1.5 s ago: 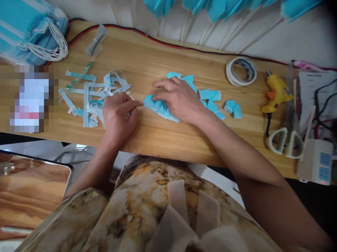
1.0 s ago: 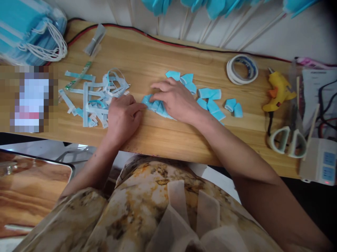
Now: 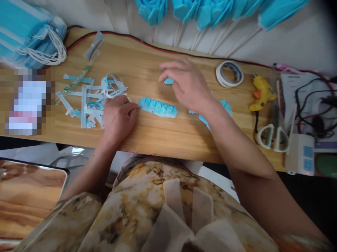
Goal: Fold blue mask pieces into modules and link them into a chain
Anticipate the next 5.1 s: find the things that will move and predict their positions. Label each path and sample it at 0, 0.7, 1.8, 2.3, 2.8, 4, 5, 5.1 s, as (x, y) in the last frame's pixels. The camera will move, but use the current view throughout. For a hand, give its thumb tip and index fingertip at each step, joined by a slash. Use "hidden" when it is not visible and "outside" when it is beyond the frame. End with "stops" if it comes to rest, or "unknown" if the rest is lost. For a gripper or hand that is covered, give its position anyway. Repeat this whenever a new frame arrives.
small blue and white folded module: hidden (189, 93) (189, 93) (189, 93) (189, 93) (189, 93) (191, 101) (193, 99)
left hand: (132, 108)/(140, 109) (157, 117)/(167, 116) (161, 122)/(166, 121) (160, 123)/(166, 120) (159, 124)/(164, 123) (176, 94)/(175, 95) (165, 85)/(165, 91) (166, 86)/(165, 91)
right hand: (174, 82)/(157, 86) (189, 111)/(174, 115) (180, 105)/(172, 111) (181, 100)/(172, 106) (176, 103)/(166, 107) (213, 86)/(201, 76) (192, 102)/(189, 97) (193, 101)/(189, 92)

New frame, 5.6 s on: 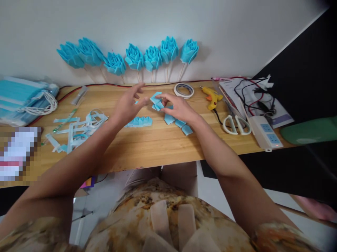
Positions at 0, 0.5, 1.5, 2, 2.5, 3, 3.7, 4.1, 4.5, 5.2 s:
folded blue mask module with white tape: (140, 103) (140, 103) (140, 103) (140, 103) (140, 103) (142, 102) (145, 99) (145, 99) (149, 103) (153, 99)
small blue and white folded module: (157, 106) (151, 94) (151, 96) (144, 103) (157, 120) stops
folded blue mask petal: (156, 98) (159, 99) (159, 100) (163, 100) (162, 102) (162, 102) (162, 102) (162, 102) (162, 102) hidden
bunch of loose blue mask pieces: (178, 122) (178, 122) (178, 122) (178, 122) (178, 122) (177, 117) (178, 111) (173, 112) (173, 108) (188, 104)
left hand: (147, 99)/(146, 87) (152, 97)/(153, 93) (154, 96)/(152, 101) (145, 92)/(149, 90) (140, 104)/(141, 101) unknown
right hand: (162, 110)/(154, 98) (166, 94)/(163, 88) (163, 98)/(160, 88) (167, 102)/(162, 98) (174, 97)/(170, 95) (179, 131)/(175, 113) (186, 102)/(186, 100) (175, 112)/(171, 102) (174, 111)/(166, 107) (158, 101)/(157, 91)

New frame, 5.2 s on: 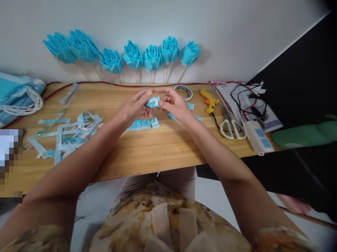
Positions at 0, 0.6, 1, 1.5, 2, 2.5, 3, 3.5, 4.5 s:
folded blue mask module with white tape: (153, 102) (158, 108) (159, 103) (159, 106) (157, 106) (158, 106) (158, 102) stops
left hand: (157, 92)/(157, 95) (158, 112)/(154, 113) (160, 103)/(153, 110) (158, 109)/(154, 112) (161, 110)/(154, 115) (161, 111)/(152, 115) (154, 102)/(149, 107) (157, 105)/(158, 108) (155, 108)/(156, 111)
right hand: (157, 104)/(157, 93) (159, 106)/(157, 99) (159, 109)/(156, 99) (159, 103)/(164, 110) (160, 101)/(163, 110) (166, 94)/(164, 109) (162, 102)/(165, 108) (161, 104)/(162, 107) (162, 108)/(162, 111)

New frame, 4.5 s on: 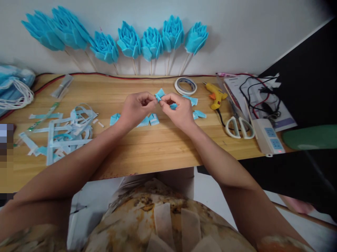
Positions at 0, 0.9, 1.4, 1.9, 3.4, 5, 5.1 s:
folded blue mask module with white tape: (160, 95) (159, 96) (158, 95) (157, 98) (162, 90) (155, 100) (152, 103)
left hand: (154, 103)/(155, 107) (155, 103)/(155, 106) (150, 90)/(149, 96) (159, 104)/(155, 106) unknown
right hand: (162, 103)/(161, 107) (161, 103)/(161, 107) (162, 98)/(164, 103) (159, 100)/(162, 105) (162, 89)/(167, 99) (158, 99)/(162, 106) (155, 100)/(160, 108)

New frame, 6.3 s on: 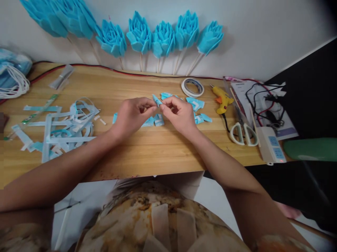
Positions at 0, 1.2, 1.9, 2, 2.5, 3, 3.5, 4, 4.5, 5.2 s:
folded blue mask module with white tape: (157, 102) (159, 102) (159, 103) (159, 102) (156, 101) (155, 102) (155, 102) (164, 92) (158, 97) (158, 98)
left hand: (154, 108)/(157, 111) (154, 110)/(154, 115) (151, 111)/(154, 115) (151, 111)/(154, 115) (158, 108)/(155, 112) (155, 109)/(154, 112) (152, 110)/(151, 112) (123, 92)/(122, 95) (84, 104)/(69, 111) (151, 94)/(148, 103)
right hand: (160, 106)/(162, 110) (160, 109)/(157, 113) (160, 109)/(157, 113) (160, 109)/(158, 113) (160, 107)/(160, 110) (158, 108)/(158, 112) (159, 106)/(161, 110) (167, 92)/(170, 99) (162, 98)/(165, 103) (162, 99)/(163, 104)

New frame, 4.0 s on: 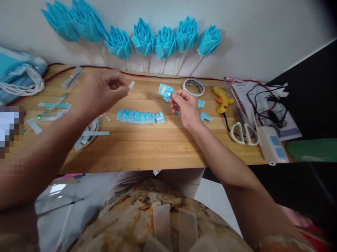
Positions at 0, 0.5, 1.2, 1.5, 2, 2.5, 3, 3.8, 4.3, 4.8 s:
folded blue mask module with white tape: (166, 92) (160, 96) (159, 96) (158, 104) (160, 104) (159, 105) (158, 103) stops
left hand: (127, 91)/(127, 94) (92, 102)/(79, 108) (153, 92)/(150, 101) (153, 101)/(150, 105) (124, 84)/(125, 88) (85, 102)/(83, 103) (135, 103)/(133, 108) (157, 104)/(157, 107) (157, 101)/(155, 108) (161, 105)/(154, 109)
right hand: (168, 91)/(171, 98) (163, 97)/(166, 102) (163, 97)/(165, 103) (164, 98)/(161, 105) (162, 103)/(162, 106) (159, 102)/(159, 103) (161, 102)/(162, 104) (160, 102)/(158, 102) (161, 102)/(160, 103) (164, 98)/(163, 103)

